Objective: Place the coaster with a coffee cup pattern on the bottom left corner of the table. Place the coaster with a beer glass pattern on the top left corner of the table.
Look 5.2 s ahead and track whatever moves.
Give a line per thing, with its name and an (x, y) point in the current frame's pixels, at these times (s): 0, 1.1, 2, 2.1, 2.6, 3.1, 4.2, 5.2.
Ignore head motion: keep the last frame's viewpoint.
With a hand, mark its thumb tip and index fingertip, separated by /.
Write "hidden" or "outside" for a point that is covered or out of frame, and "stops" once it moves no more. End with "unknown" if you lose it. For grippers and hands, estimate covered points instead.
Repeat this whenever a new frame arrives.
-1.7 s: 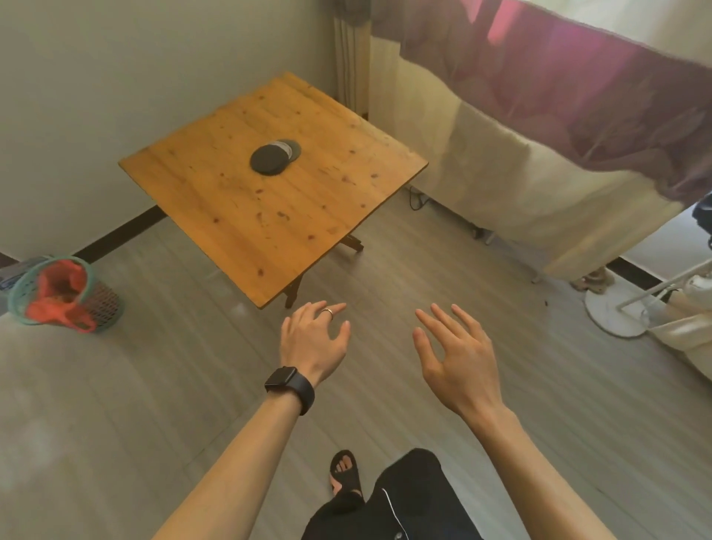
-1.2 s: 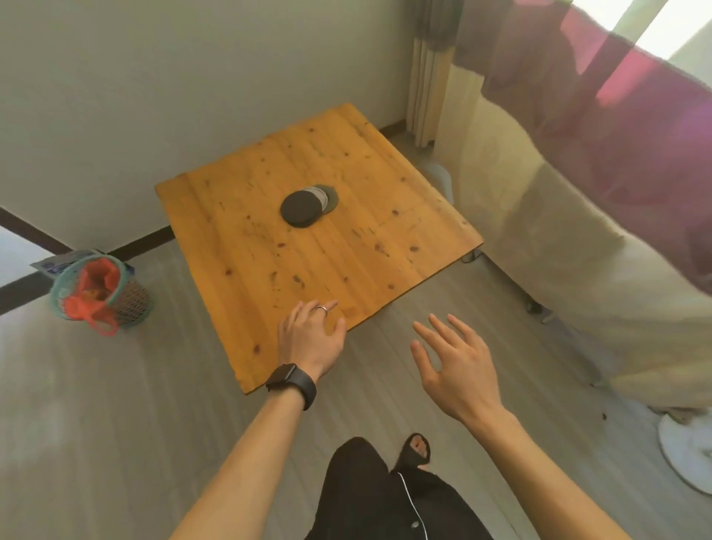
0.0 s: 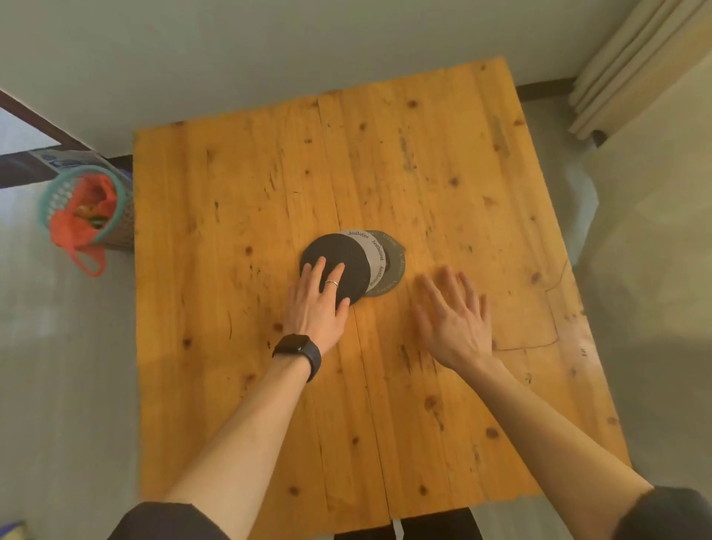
brown coffee cup coaster: (335, 268) (348, 312) (381, 453) (381, 460) stops
beige beer mug coaster: hidden (338, 265) (338, 265) (338, 265) (338, 265) (338, 265) (338, 272) (370, 318)
left hand: (345, 299)/(337, 267) (307, 309)/(315, 288) (348, 454)/(345, 448) (348, 461)/(344, 454) (348, 465)/(338, 457) (352, 470)/(343, 442) (352, 314)/(338, 275) (335, 323)/(348, 294)
right hand: (418, 304)/(427, 273) (418, 312)/(424, 289) (410, 446)/(415, 446) (411, 452)/(418, 447) (410, 452)/(417, 448) (410, 451)/(419, 447) (399, 331)/(412, 294) (414, 326)/(423, 313)

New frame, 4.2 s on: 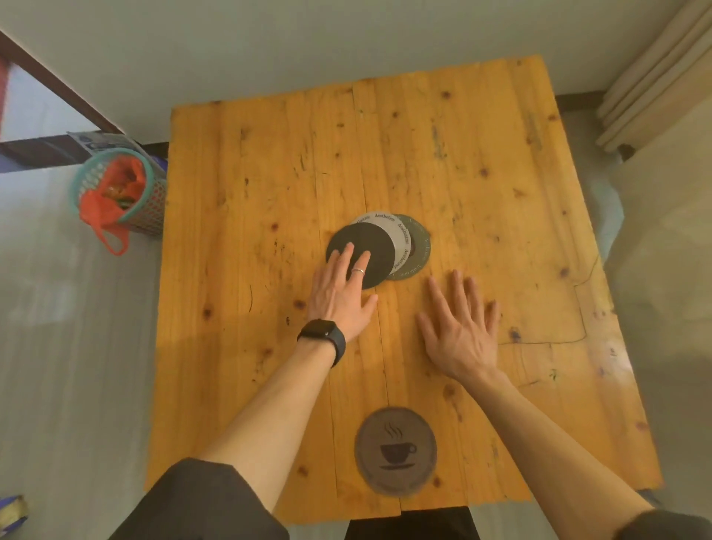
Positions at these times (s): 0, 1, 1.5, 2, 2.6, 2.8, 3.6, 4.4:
beige beer mug coaster: (360, 255) (394, 298) (471, 471) outside outside outside outside (567, 221)
left hand: (374, 293)/(363, 253) (362, 291)/(377, 263) (439, 504)/(433, 465) outside/(627, 531) outside outside outside/(693, 280) (578, 246)/(568, 259)
right hand: (421, 313)/(436, 277) (441, 303)/(448, 295) (527, 532)/(529, 491) outside outside outside outside (559, 189)/(563, 184)

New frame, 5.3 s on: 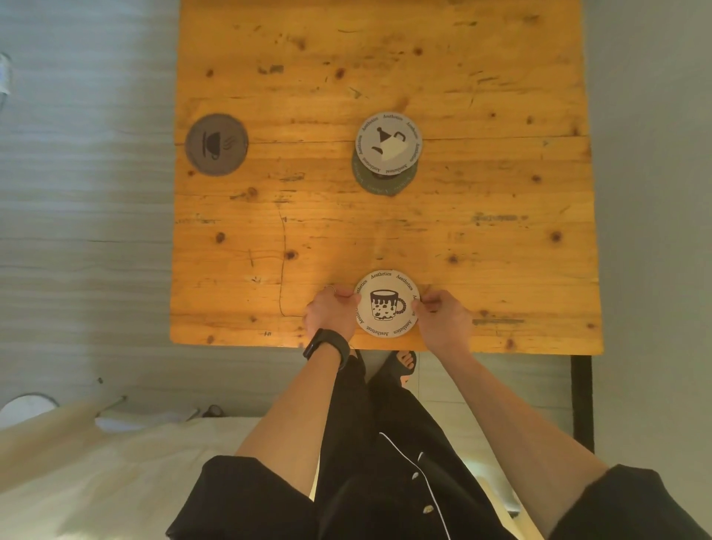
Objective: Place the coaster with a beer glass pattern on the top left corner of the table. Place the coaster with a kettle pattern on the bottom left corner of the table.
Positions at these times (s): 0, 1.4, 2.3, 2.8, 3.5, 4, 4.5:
light gray kettle coaster: (388, 144) (388, 144) (400, 145) (414, 205) (565, 409) outside outside
left hand: (357, 293)/(354, 292) (359, 226)/(355, 196) (389, 153)/(391, 119) (392, 207)/(389, 175) (541, 381)/(547, 354) outside outside
right hand: (418, 299)/(422, 301) (422, 242)/(430, 223) (424, 200)/(444, 171) (479, 207)/(464, 217) (619, 464)/(634, 446) outside outside

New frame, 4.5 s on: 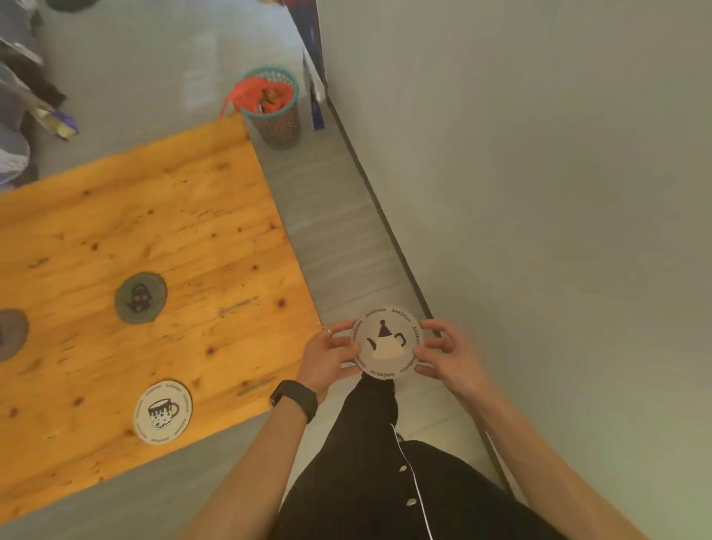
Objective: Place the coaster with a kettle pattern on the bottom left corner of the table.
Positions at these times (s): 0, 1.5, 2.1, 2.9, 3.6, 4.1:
light gray kettle coaster: (386, 342) (238, 216) (233, 237) stops
left hand: (360, 348)/(357, 326) (244, 238)/(239, 244) (238, 257)/(235, 263) (239, 257)/(233, 257) (242, 259)/(234, 256) (241, 255)/(233, 262)
right hand: (411, 349)/(416, 325) (235, 203)/(227, 201) (230, 224)/(232, 223) (233, 222)/(233, 220) (235, 223)/(236, 219) (231, 219)/(227, 218)

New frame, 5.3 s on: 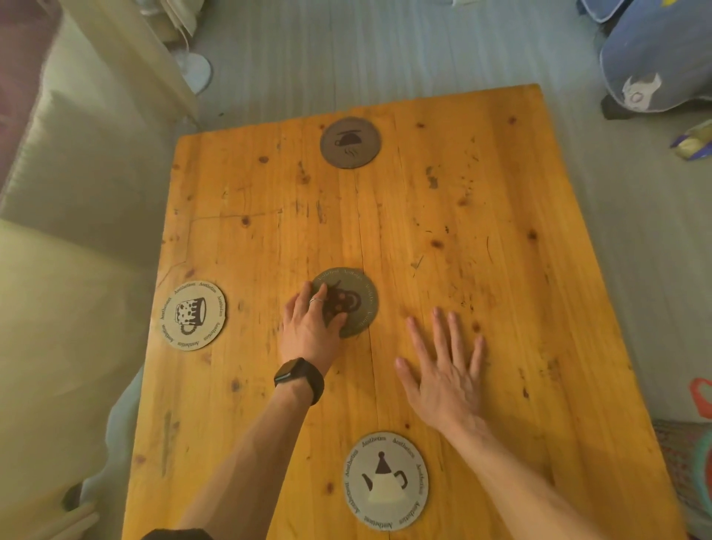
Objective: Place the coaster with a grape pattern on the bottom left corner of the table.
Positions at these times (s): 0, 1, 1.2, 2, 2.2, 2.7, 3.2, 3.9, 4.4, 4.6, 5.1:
green dotted teapot coaster: (344, 302) outside outside outside outside outside (632, 224) (579, 254) (556, 270) stops
left hand: (340, 311)/(318, 282) outside/(506, 529) outside outside outside outside (617, 262)/(609, 269) (583, 289)/(582, 294) (553, 306)/(555, 310) stops
right hand: (401, 357)/(420, 317) outside outside outside outside outside (637, 195)/(636, 187) (572, 223)/(561, 225) (548, 241)/(536, 239) stops

